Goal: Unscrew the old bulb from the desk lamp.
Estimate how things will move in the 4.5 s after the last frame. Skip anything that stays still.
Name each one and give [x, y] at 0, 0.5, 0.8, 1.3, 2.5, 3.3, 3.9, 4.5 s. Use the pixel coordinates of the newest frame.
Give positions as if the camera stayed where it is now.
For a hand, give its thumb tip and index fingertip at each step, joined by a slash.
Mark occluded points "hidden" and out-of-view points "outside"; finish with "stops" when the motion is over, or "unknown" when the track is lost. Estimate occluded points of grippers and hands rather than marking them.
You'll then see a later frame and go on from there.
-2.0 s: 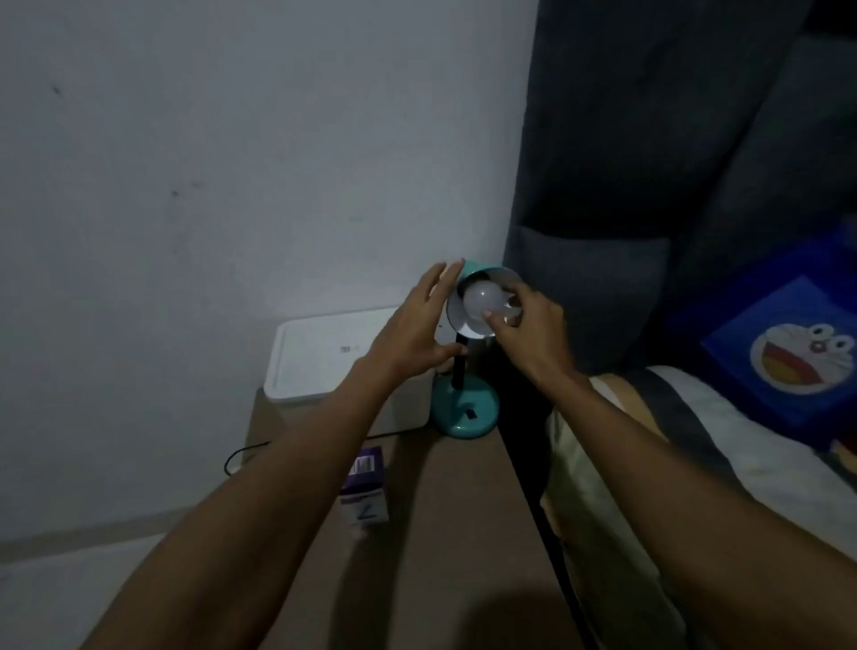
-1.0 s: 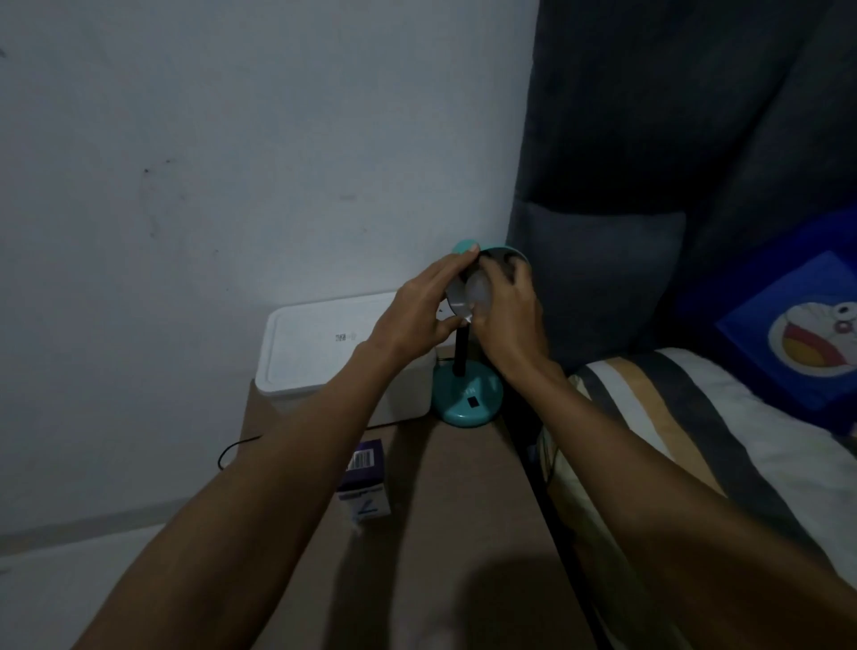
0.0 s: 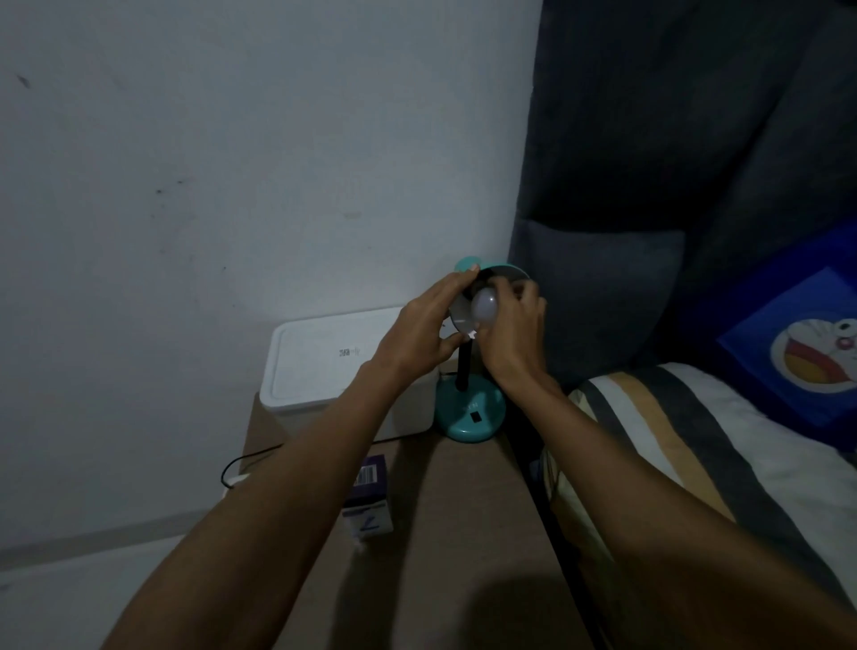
small white light bulb: [486, 306] [489, 305] [485, 306] [488, 307] [486, 305] [489, 304] [485, 306] [500, 317]
right hand: [478, 322]/[491, 284] [473, 312]/[506, 279] [474, 316]/[493, 282] [474, 311]/[499, 284] [477, 317]/[487, 282] [476, 306]/[486, 280] [475, 306]/[481, 280] [487, 337]/[509, 296]

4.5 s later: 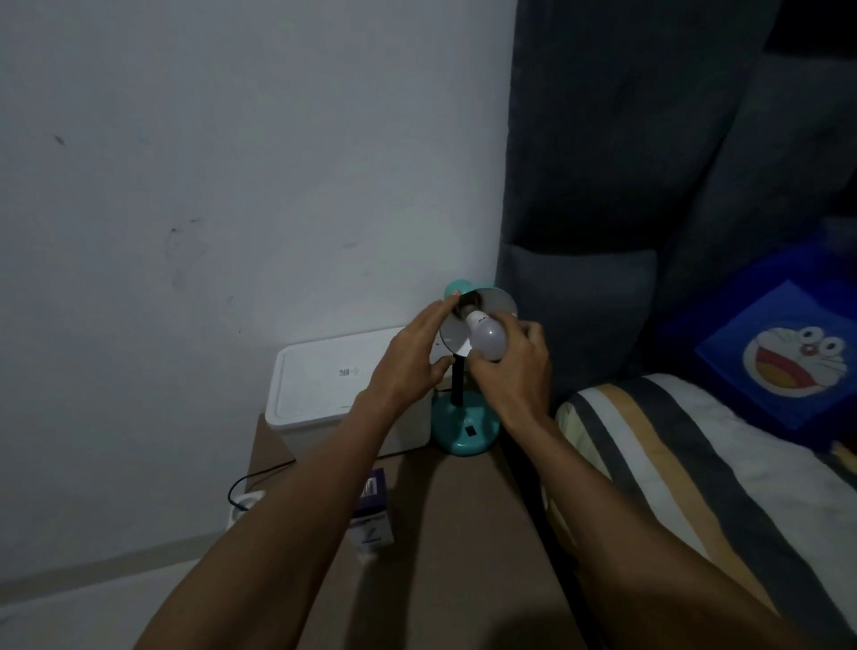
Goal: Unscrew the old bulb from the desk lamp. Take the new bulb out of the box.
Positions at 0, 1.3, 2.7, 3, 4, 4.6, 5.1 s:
small white light bulb: [486, 334] [430, 505] [454, 483] stops
large white light bulb: hidden hidden [355, 501] [356, 497] [400, 479] [404, 521] [406, 521]
left hand: [452, 361]/[451, 295] [376, 528]/[344, 472] [372, 530]/[335, 460] [374, 531]/[336, 458] [371, 529]/[327, 453] [377, 530]/[344, 457] [374, 529]/[349, 462]
right hand: [475, 353]/[495, 314] [421, 485]/[440, 499] [365, 474]/[364, 459] [360, 503]/[351, 485] [391, 421]/[388, 437] [365, 490]/[371, 470] [376, 485]/[391, 467]

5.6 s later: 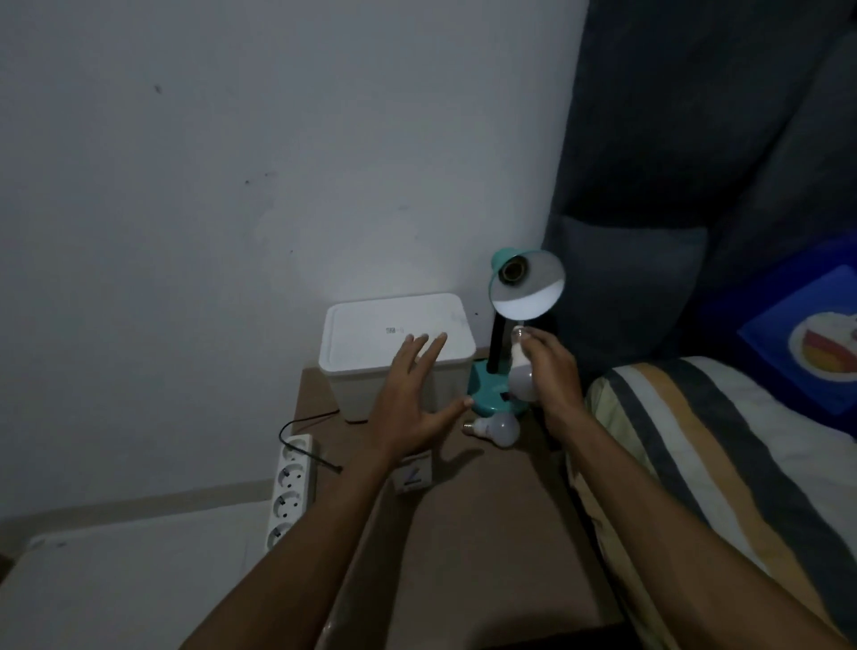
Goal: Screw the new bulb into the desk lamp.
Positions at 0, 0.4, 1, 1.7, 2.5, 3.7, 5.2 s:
large white light bulb: [522, 371] [546, 301] [532, 290] [530, 284] [523, 285] stops
left hand: [471, 398]/[440, 333] [517, 339]/[501, 248] [513, 318]/[518, 249] [510, 316]/[515, 247] [513, 312]/[515, 250] [509, 321]/[515, 252] [509, 314]/[514, 251]
right hand: [522, 337]/[519, 333] [527, 312]/[546, 282] [516, 293]/[538, 267] [522, 279]/[548, 265] [510, 290]/[534, 268] [529, 278]/[546, 278] [507, 295]/[531, 262]

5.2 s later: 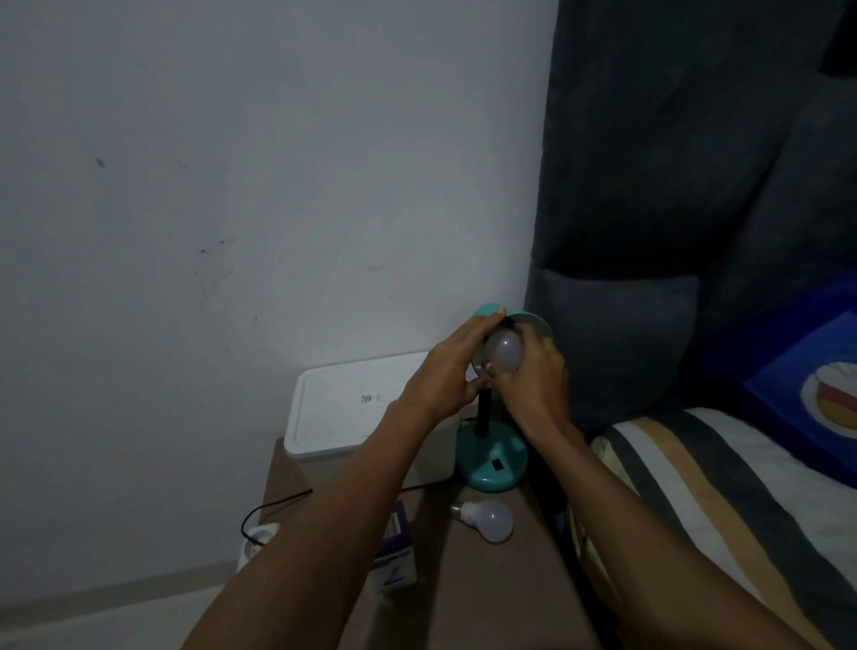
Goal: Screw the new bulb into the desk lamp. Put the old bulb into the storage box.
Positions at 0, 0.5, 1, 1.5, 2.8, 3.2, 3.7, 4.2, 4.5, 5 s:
small white light bulb: [487, 519] [487, 519] [487, 519] [487, 519] [487, 519] [487, 519] [487, 519] [487, 519] [475, 515] [479, 501]
white storage box lid: [367, 401] [367, 401] [367, 401] [368, 400] [390, 616] outside outside stops
left hand: [492, 380]/[493, 312] [493, 389]/[489, 307] [370, 408]/[311, 360] [349, 443]/[310, 394] outside/[284, 606] outside outside [346, 597]/[290, 567] [347, 481]/[289, 449] [349, 432]/[305, 404]
right hand: [489, 360]/[512, 322] [498, 343]/[523, 320] [401, 390]/[422, 360] [398, 419]/[435, 388] outside/[506, 562] outside outside [464, 603]/[484, 562] [466, 535]/[483, 497] [463, 511]/[488, 475]

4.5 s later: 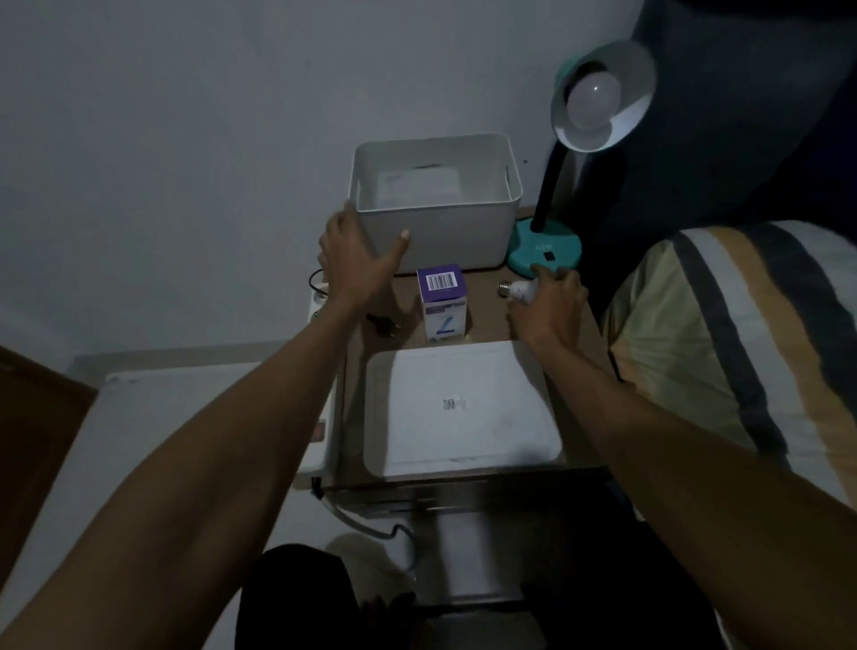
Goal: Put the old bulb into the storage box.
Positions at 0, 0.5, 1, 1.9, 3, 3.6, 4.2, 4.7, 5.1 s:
small white light bulb: [524, 291] [528, 280] [455, 167] hidden hidden hidden hidden hidden hidden
white storage box lid: [458, 406] [458, 406] [458, 406] [458, 406] [461, 410] [442, 285] [430, 161] stops
left hand: [410, 232]/[351, 204] [411, 192]/[364, 167] [413, 193]/[363, 164] [402, 205]/[357, 172] [440, 444]/[381, 380] [407, 327]/[344, 276] [401, 183]/[350, 153] [401, 177]/[358, 158] [402, 186]/[362, 165]
right hand: [514, 302]/[535, 273] [514, 283]/[542, 255] [441, 170]/[468, 142] [454, 182]/[471, 157] [503, 438]/[543, 384] [503, 312]/[548, 261] [476, 172]/[507, 163] [470, 170]/[500, 179] [473, 174]/[503, 169]

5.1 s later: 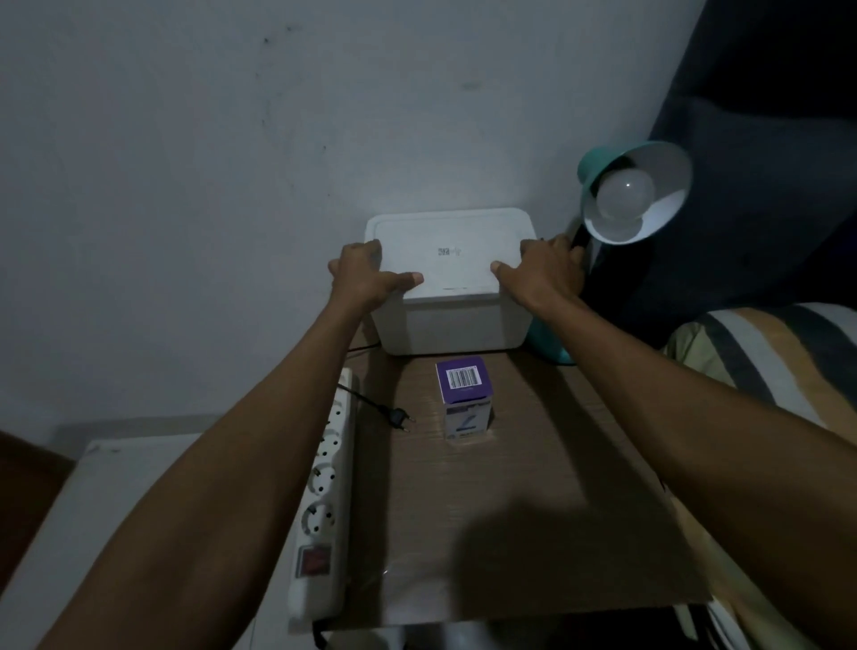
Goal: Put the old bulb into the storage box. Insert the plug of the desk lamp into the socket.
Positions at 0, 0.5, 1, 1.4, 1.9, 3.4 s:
black lamp plug: [396, 417] [396, 417] [375, 407] [348, 387] [321, 414] [319, 419]
left hand: [420, 272]/[376, 248] [372, 399]/[347, 373] [356, 468]/[320, 413] [355, 471]/[321, 414] [356, 462]/[321, 408] [356, 473]/[325, 417]
right hand: [495, 261]/[524, 253] [381, 345]/[380, 344] [375, 413]/[374, 409] [349, 392]/[336, 398] [328, 404]/[315, 403] [330, 409]/[331, 399]

